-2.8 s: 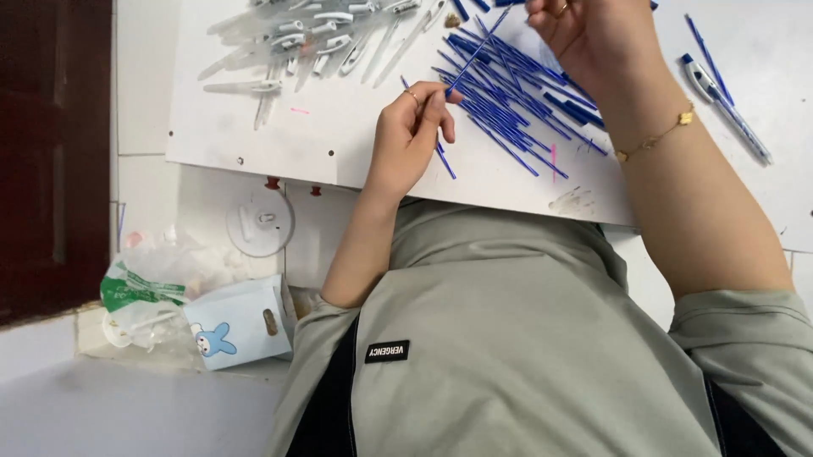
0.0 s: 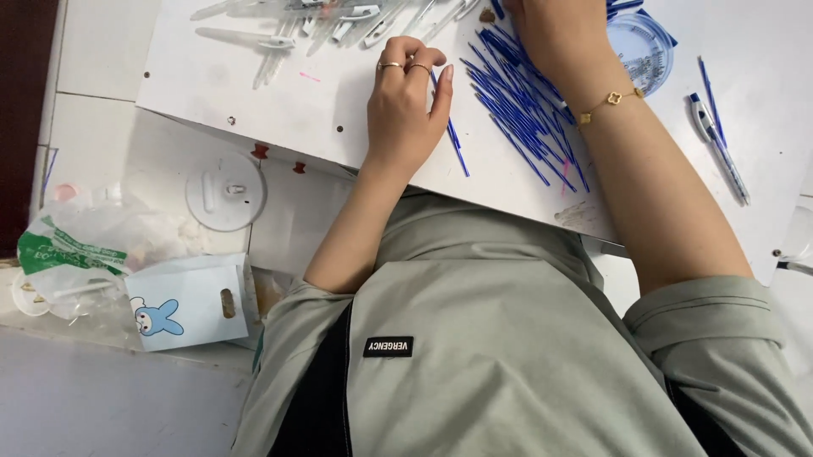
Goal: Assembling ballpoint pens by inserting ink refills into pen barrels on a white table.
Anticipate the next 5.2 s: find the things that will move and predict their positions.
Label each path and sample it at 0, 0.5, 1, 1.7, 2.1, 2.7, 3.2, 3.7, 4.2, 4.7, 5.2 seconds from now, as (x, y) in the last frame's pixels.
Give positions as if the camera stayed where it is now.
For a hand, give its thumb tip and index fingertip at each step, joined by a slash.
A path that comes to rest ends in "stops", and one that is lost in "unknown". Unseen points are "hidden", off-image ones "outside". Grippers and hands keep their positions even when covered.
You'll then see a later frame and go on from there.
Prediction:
thin blue ink refill: hidden hidden hidden hidden (625, 23) (562, 34) (489, 46) (500, 58) (521, 80) (514, 84) (512, 85)
left hand: (446, 69)/(440, 64) (448, 72)/(443, 71) (447, 76)/(445, 77) (460, 87)/(459, 78) (462, 90)/(459, 80) (461, 92)/(459, 81) (476, 97)/(494, 87) (462, 81)/(466, 80) (480, 91)/(479, 83) (480, 93)/(480, 85) (483, 99)/(482, 91)

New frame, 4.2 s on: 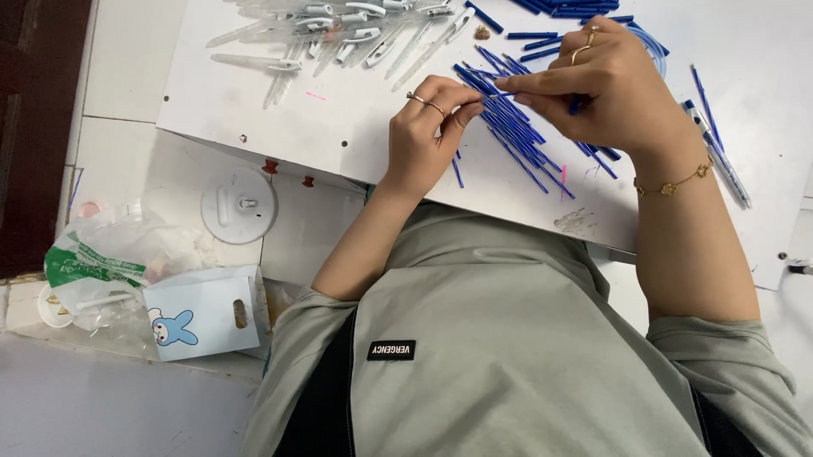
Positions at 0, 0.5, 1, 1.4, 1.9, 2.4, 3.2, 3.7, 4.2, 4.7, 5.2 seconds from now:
thin blue ink refill: (518, 91) (512, 96) (510, 97) (511, 109) (515, 110) (509, 61) (510, 64) (510, 66) (511, 2) (509, 8) (541, 28)
dark blue pen tube: hidden hidden hidden hidden hidden (573, 53) (576, 18) (557, 28) (579, 3) (577, 2) (605, 4)
left hand: (479, 104)/(478, 96) (479, 106)/(479, 98) (482, 111)/(481, 103) (488, 117)/(487, 111) (479, 116)/(486, 106) (461, 99)/(466, 99) (463, 101)/(468, 100) (466, 102)/(471, 101) (403, 71)/(397, 64) (396, 73)/(392, 70) (365, 72)/(380, 68)
right hand: (512, 94)/(500, 86) (514, 96)/(500, 95) (515, 94)/(498, 99) (495, 110)/(499, 104) (505, 83)/(514, 33) (547, 42)/(532, 51) outside/(579, 8) (560, 16)/(548, 26) (586, 4)/(573, 6) outside outside/(617, 10)

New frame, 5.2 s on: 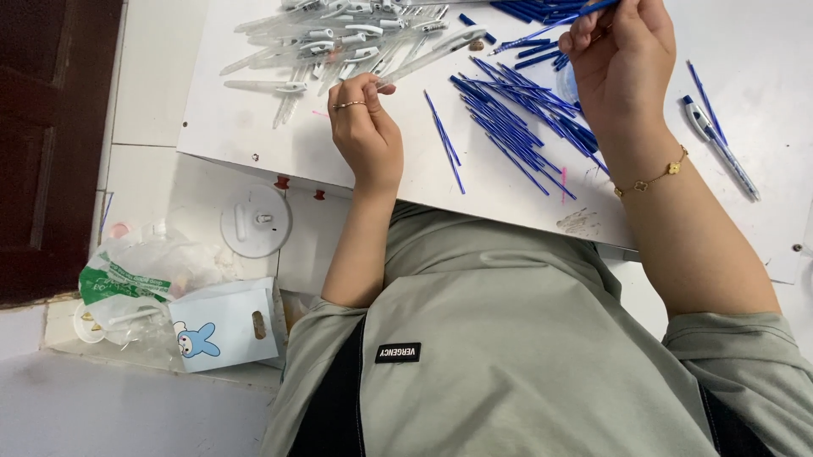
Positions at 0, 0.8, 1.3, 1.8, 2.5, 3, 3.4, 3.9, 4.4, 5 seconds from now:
thin blue ink refill: (533, 34) (537, 19) (540, 25) (546, 20) (497, 60) (477, 73) (469, 75) (466, 78) outside hidden
dark blue pen tube: (594, 8) (606, 1) (599, 4) (599, 2) (554, 28) (546, 32) (526, 44) (520, 58) outside hidden
clear pen barrel with white clip: (431, 57) (439, 59) (445, 60) (454, 59) (468, 71) (484, 70) (477, 72) (473, 76) outside hidden
left hand: (365, 88)/(379, 84) (366, 91)/(381, 85) (368, 91)/(383, 86) (384, 94)/(389, 81) (408, 102)/(409, 92) (426, 108)/(425, 95) (421, 108)/(422, 95) (415, 102)/(417, 88) (417, 90)/(418, 84) (422, 93)/(426, 96)
right hand: outside/(606, 12) outside/(619, 5) outside/(613, 5) outside (589, 7)/(565, 19) (563, 18)/(531, 1) (540, 32)/(510, 11) (531, 47)/(500, 42) outside outside

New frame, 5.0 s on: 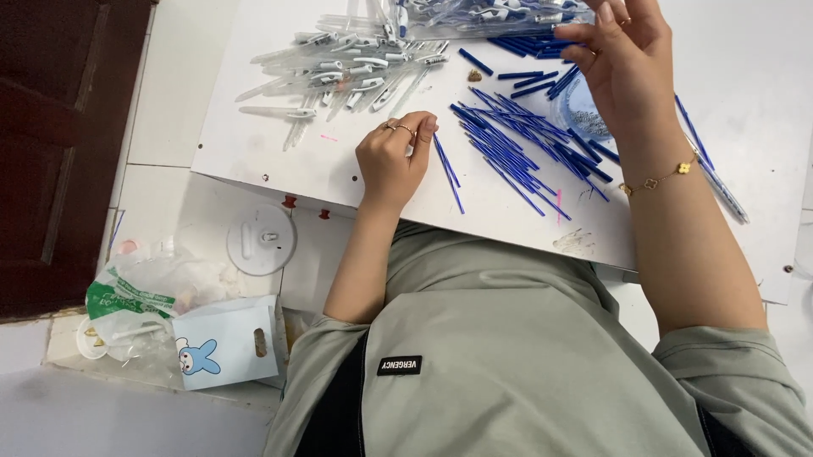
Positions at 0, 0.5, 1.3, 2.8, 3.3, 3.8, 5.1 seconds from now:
thin blue ink refill: hidden hidden hidden (575, 87) (545, 106) (509, 129) (490, 131)
left hand: (427, 118)/(430, 121) (436, 118)/(433, 123) (440, 123)/(434, 127) (433, 121)/(430, 130) (435, 122)/(431, 128) (469, 139)/(472, 140) (463, 134)/(467, 126)
right hand: (593, 11)/outside (520, 105)/(518, 85) (505, 108)/(507, 110) (596, 92)/(595, 96) (580, 91)/(606, 94) (470, 124)/(479, 123) (508, 104)/(487, 130)

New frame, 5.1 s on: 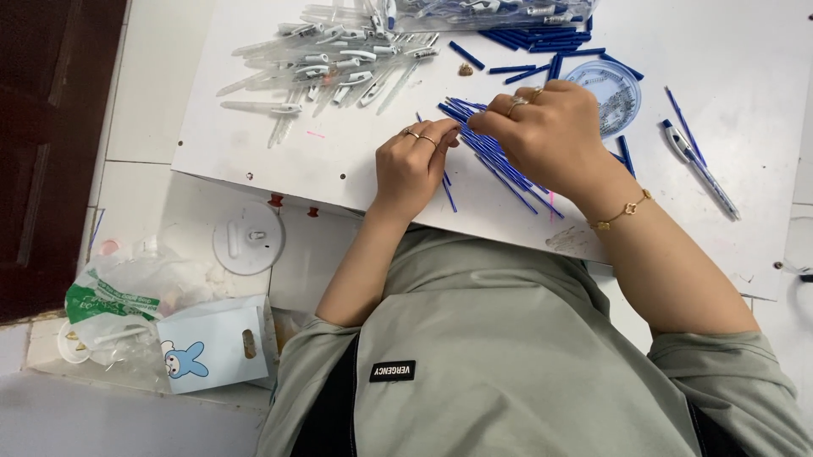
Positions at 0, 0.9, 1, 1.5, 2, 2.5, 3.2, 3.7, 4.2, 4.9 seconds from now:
thin blue ink refill: (480, 129) (461, 71) (466, 73) (468, 77) (481, 83) (483, 88) (479, 87) (491, 96) (475, 92) (498, 78)
dark blue pen tube: hidden hidden hidden (527, 74) (556, 41) (559, 38) (554, 40) (557, 40) (535, 58) (550, 44)
left hand: (453, 133)/(456, 124) (422, 115)/(426, 111) (426, 115)/(429, 113) (427, 117)/(429, 113) (436, 121)/(438, 115) (437, 121)/(438, 115) (436, 121)/(437, 114) (442, 122)/(452, 121) (436, 119)/(433, 101) (380, 105)/(376, 103)
right hand: (499, 102)/(478, 129) (520, 99)/(526, 100) (529, 91)/(531, 101) (521, 76)/(516, 60) (549, 41)/(540, 40) (553, 38)/(541, 39) (545, 40)/(533, 39) (549, 38)/(537, 39) (519, 63)/(516, 69) (547, 37)/(546, 45)

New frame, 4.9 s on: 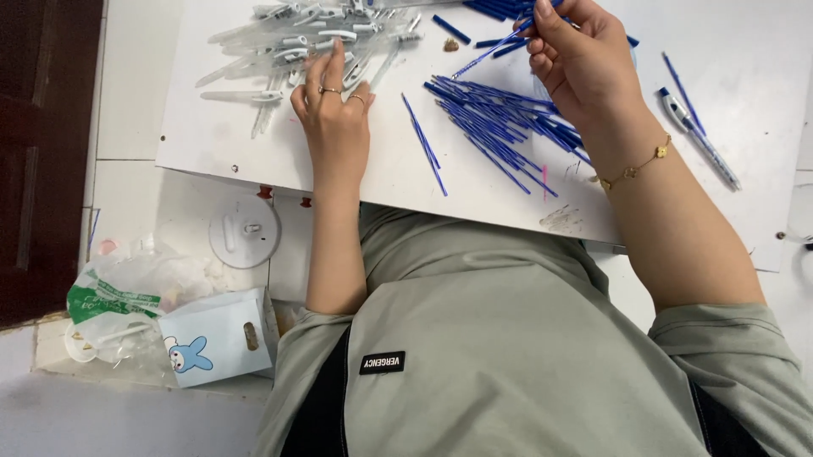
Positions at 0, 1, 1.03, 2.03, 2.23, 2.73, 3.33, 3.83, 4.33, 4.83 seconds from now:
thin blue ink refill: (488, 53) (511, 13) (511, 13) (509, 42) (452, 77) (454, 73) hidden hidden hidden hidden
dark blue pen tube: (541, 13) outside outside (572, 7) (524, 49) (507, 46) hidden hidden hidden hidden
clear pen barrel with white clip: (385, 65) (412, 57) (413, 57) (427, 72) (445, 78) (458, 71) hidden hidden hidden hidden
thin blue ink refill: hidden hidden hidden hidden hidden hidden hidden (491, 58) (605, 35) hidden
left hand: (368, 89)/(363, 86) (354, 86)/(356, 79) (354, 86)/(356, 79) (373, 95)/(372, 86) (390, 97)/(390, 94) (401, 101)/(387, 81) (393, 94)/(379, 60) (395, 95)/(379, 59) (395, 97)/(384, 63) (396, 99)/(387, 67)
right hand: (537, 6)/(537, 14) outside outside (553, 0)/(552, 13) (505, 48)/(513, 54) (498, 31)/(494, 40) (490, 94)/(498, 38) (495, 63)/(498, 59) (585, 54)/(603, 39) (579, 74)/(576, 79)

